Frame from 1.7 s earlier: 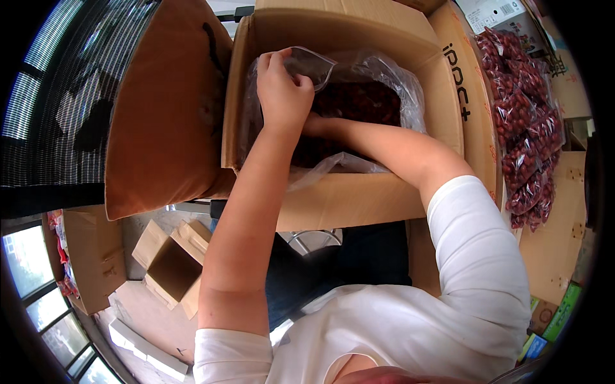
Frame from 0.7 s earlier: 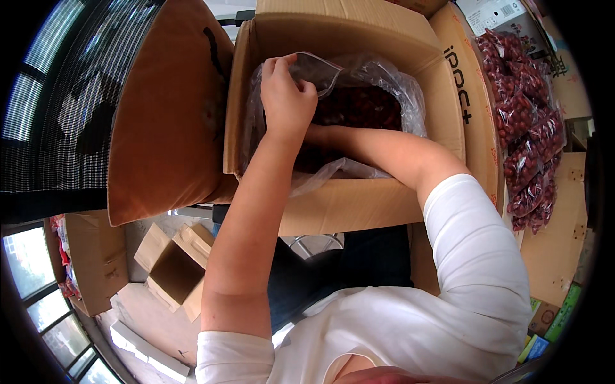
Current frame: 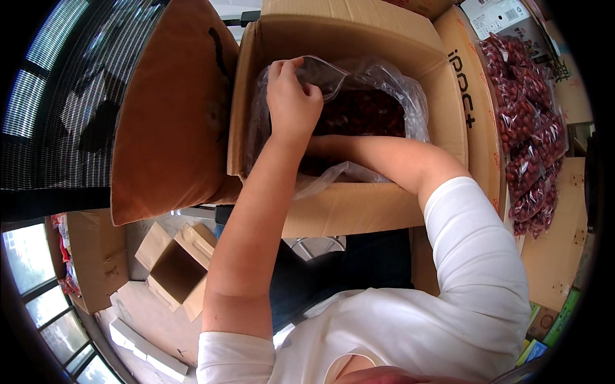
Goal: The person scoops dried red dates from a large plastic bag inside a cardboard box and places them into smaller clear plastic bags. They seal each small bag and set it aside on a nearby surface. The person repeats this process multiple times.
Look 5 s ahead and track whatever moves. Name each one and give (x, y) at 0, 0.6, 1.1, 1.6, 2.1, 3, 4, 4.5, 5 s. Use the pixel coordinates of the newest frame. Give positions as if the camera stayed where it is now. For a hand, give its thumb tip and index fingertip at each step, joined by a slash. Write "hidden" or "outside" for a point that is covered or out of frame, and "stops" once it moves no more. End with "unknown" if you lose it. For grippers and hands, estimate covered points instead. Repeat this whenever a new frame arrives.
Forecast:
small clear zip bag: (323, 79) (325, 79) (325, 81) (332, 94) (327, 97) (322, 97) (318, 76) stops
left hand: (304, 83)/(301, 62) (306, 83)/(303, 63) (306, 85)/(304, 64) (311, 95)/(313, 72) (315, 100)/(312, 76) (307, 95)/(299, 73) (305, 83)/(293, 62) stops
right hand: (284, 133)/(271, 137) (282, 135)/(269, 140) (281, 139)/(268, 143) (285, 167)/(272, 158) (352, 94)/(350, 89) (337, 73)/(337, 86) (269, 159)/(259, 144) (270, 154)/(260, 146) (270, 153)/(260, 149)

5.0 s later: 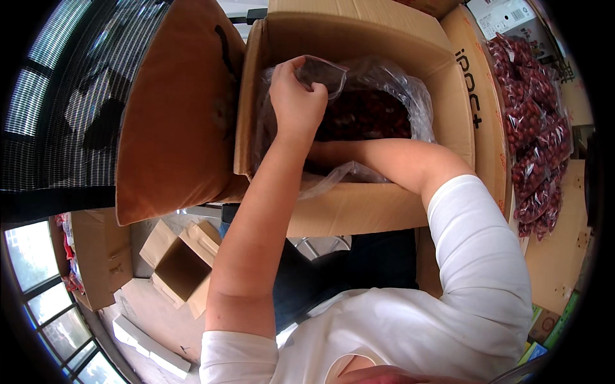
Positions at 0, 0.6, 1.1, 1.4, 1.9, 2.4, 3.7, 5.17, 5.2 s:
small clear zip bag: (325, 78) (327, 78) (326, 80) (327, 81) (337, 96) (330, 95) (306, 67) (311, 69) (312, 69)
handful of red dates: hidden hidden hidden (332, 135) (369, 66) hidden hidden hidden hidden
left hand: (312, 84)/(303, 64) (316, 83)/(306, 61) (314, 84)/(305, 62) (314, 85)/(306, 65) (324, 98)/(316, 78) (319, 92)/(310, 72) (301, 76)/(281, 57) (303, 76)/(286, 56) (303, 77)/(287, 58)
right hand: (277, 151)/(266, 147) (279, 146)/(267, 148) (284, 136)/(273, 143) (323, 117)/(313, 127) (371, 38)/(350, 45) (354, 37)/(330, 51) (272, 130)/(265, 108) (276, 145)/(263, 140) (276, 145)/(263, 140)

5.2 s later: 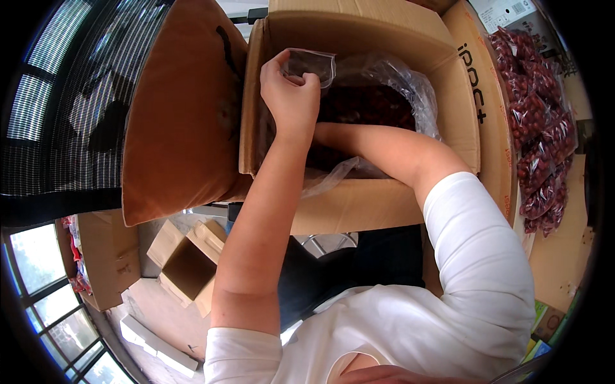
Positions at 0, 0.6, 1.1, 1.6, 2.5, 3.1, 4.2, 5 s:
small clear zip bag: (312, 67) (314, 67) (315, 69) (315, 69) (316, 72) (332, 90) (328, 95) (324, 86)
handful of red dates: hidden hidden hidden hidden hidden (376, 105) (332, 84) hidden
left hand: (304, 75)/(287, 57) (304, 75)/(289, 56) (306, 76)/(291, 57) (307, 76)/(291, 59) (309, 78)/(295, 59) (320, 89)/(312, 67) (318, 94)/(306, 71) (311, 87)/(302, 67)
right hand: (279, 144)/(266, 140) (279, 146)/(266, 142) (282, 150)/(268, 144) (281, 152)/(267, 146) (283, 159)/(268, 151) (362, 108)/(355, 101) (339, 53)/(322, 70) (334, 137)/(328, 129)

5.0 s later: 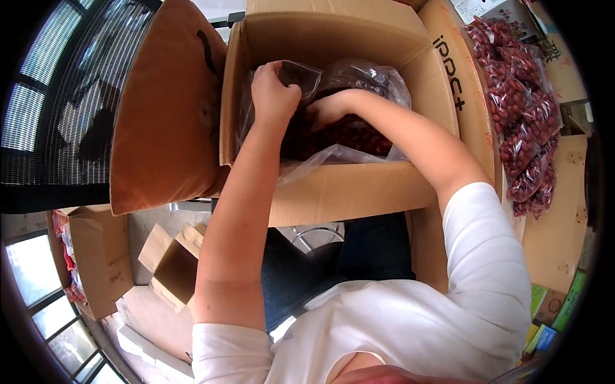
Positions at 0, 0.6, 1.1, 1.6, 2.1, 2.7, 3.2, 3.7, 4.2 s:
small clear zip bag: (301, 83) (297, 79) (303, 78) (317, 87) (313, 91) (307, 95) (308, 93) (305, 92) (302, 88)
handful of red dates: hidden hidden hidden hidden (346, 122) (309, 81) hidden hidden hidden
left hand: (288, 84)/(280, 65) (284, 83)/(277, 65) (291, 83)/(281, 63) (302, 89)/(298, 65) (300, 96)/(294, 73) (299, 99)/(292, 79) (294, 94)/(287, 75) (294, 93)/(286, 74) (292, 90)/(281, 71)
right hand: (314, 132)/(309, 125) (289, 157)/(279, 136) (298, 167)/(290, 163) (316, 166)/(306, 161) (344, 140)/(337, 131) (294, 73)/(295, 77) (334, 127)/(328, 123) (317, 156)/(316, 135) (294, 160)/(285, 154)

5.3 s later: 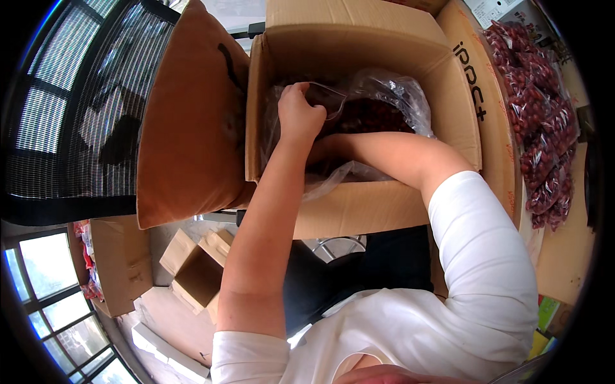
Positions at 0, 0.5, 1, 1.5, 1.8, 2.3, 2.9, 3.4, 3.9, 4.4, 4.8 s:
small clear zip bag: (327, 104) (327, 104) (328, 105) (325, 109) (326, 108) (317, 109) (313, 109) (315, 110) (323, 110) stops
handful of red dates: hidden hidden (349, 145) (337, 82) (336, 78) (347, 82) (347, 93) hidden hidden hidden hidden
left hand: (316, 105)/(305, 85) (317, 106)/(307, 85) (317, 106)/(311, 87) (319, 108)/(312, 87) (319, 107)/(313, 89) (311, 106)/(305, 85) (302, 105)/(302, 85) (297, 99)/(302, 88) (323, 108)/(321, 98) (322, 95)/(318, 91) (323, 95)/(317, 90)
right hand: (296, 172)/(292, 172) (303, 180)/(297, 177) (342, 155)/(326, 143) (333, 83)/(318, 67) (331, 77)/(327, 62) (340, 81)/(343, 71) (349, 81)/(349, 76) (344, 104)/(337, 100) (337, 96)/(336, 93) (331, 84)/(334, 80) (335, 83)/(338, 81)

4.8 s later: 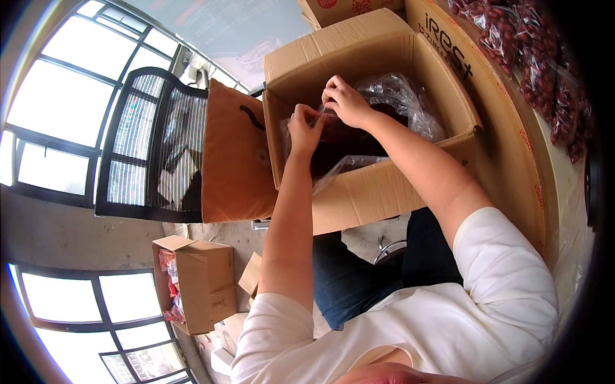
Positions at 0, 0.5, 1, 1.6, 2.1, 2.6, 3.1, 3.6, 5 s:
small clear zip bag: (330, 125) (330, 126) (329, 124) (329, 123) (329, 123) (328, 120) (327, 118) (327, 118) (329, 112)
right hand: (328, 104)/(329, 102) (326, 107)/(328, 105) (325, 104)/(328, 101) (325, 103)/(328, 101) (325, 105)/(327, 103) (325, 98)/(329, 97) (327, 95)/(329, 95) (327, 94)/(329, 94) (332, 90)/(332, 90)

